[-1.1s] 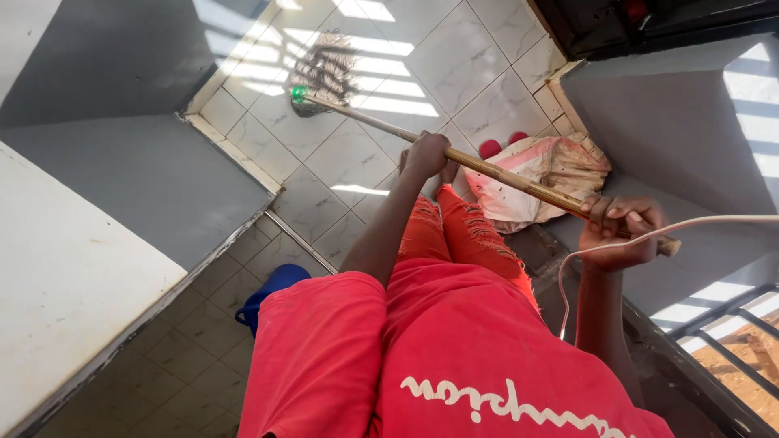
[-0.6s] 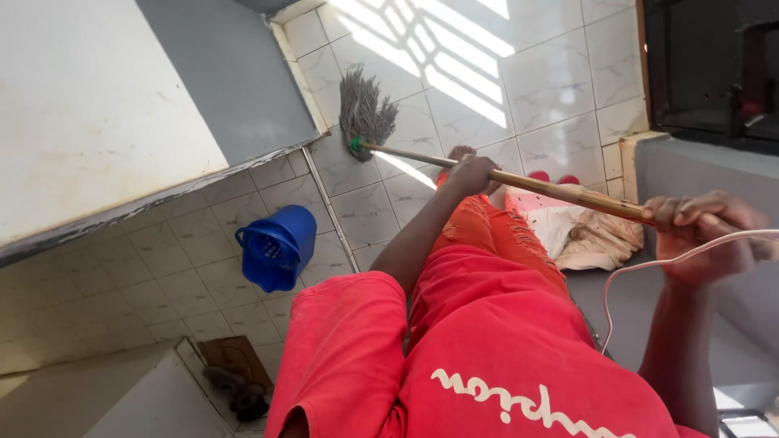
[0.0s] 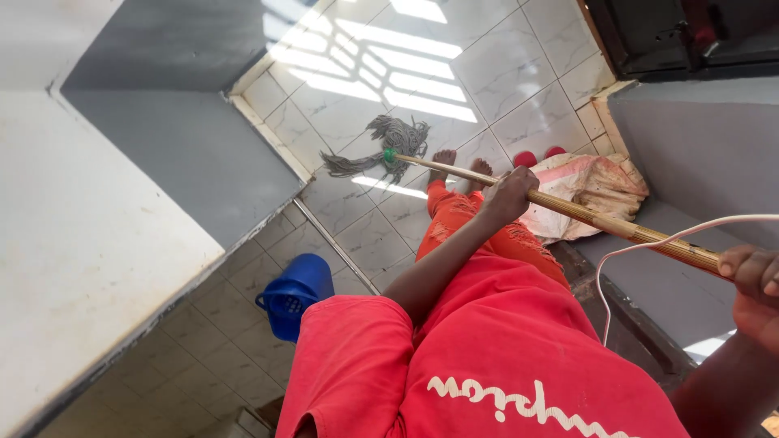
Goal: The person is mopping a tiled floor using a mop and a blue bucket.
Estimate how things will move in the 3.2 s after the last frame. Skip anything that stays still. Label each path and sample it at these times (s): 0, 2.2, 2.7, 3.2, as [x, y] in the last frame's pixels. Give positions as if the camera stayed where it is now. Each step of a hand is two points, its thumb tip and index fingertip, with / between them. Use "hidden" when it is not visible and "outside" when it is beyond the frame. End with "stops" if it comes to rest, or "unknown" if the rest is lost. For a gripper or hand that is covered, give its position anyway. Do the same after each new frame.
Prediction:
wooden-handled string mop: [469, 175] [638, 158] [596, 34] [473, 2]
left hand: [530, 191]/[533, 193] [662, 223]/[660, 225] [649, 93]/[661, 93] [531, 27]/[538, 21]

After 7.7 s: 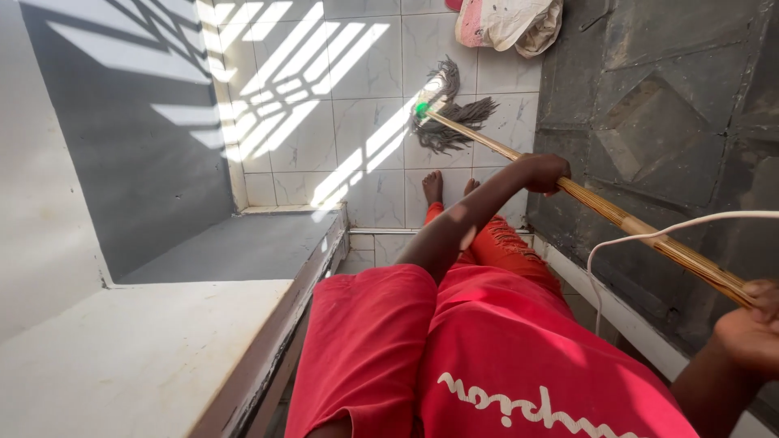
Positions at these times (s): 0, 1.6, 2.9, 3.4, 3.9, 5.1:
wooden-handled string mop: [502, 148] [494, 182] [585, 228] [581, 234] [536, 228] [517, 269]
left hand: [550, 192]/[550, 194] [541, 203]/[549, 199] [647, 270]/[650, 264] [645, 280]/[649, 275] [593, 262]/[597, 261] [572, 269]/[577, 268]
right hand: outside/[764, 317] outside unknown

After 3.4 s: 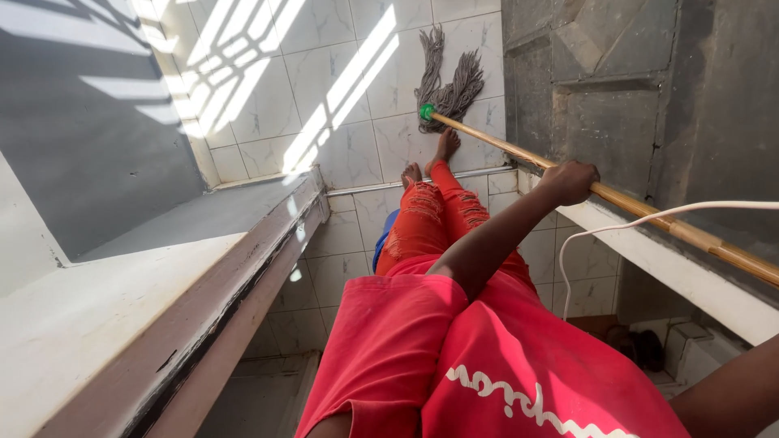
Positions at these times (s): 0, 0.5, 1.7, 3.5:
wooden-handled string mop: [523, 155] [474, 154] [447, 195] [468, 219]
left hand: [591, 192]/[595, 186] [536, 181]/[540, 180] [510, 189]/[515, 188] [527, 243]/[534, 241]

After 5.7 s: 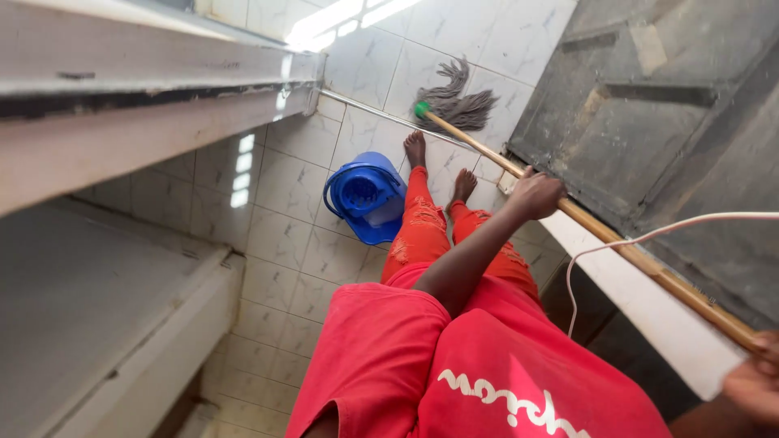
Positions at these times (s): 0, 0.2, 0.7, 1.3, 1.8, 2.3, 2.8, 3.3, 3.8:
wooden-handled string mop: [499, 159] [459, 137] [403, 127] [498, 90] [569, 106] [500, 151] [546, 98] [601, 58] [567, 115]
left hand: [553, 193]/[562, 194] [510, 162]/[526, 164] [447, 151]/[454, 150] [527, 141]/[536, 138] [574, 171]/[584, 170] [540, 194]/[546, 190] [571, 159]/[570, 160] [588, 114]/[582, 121] [579, 165]/[588, 167]

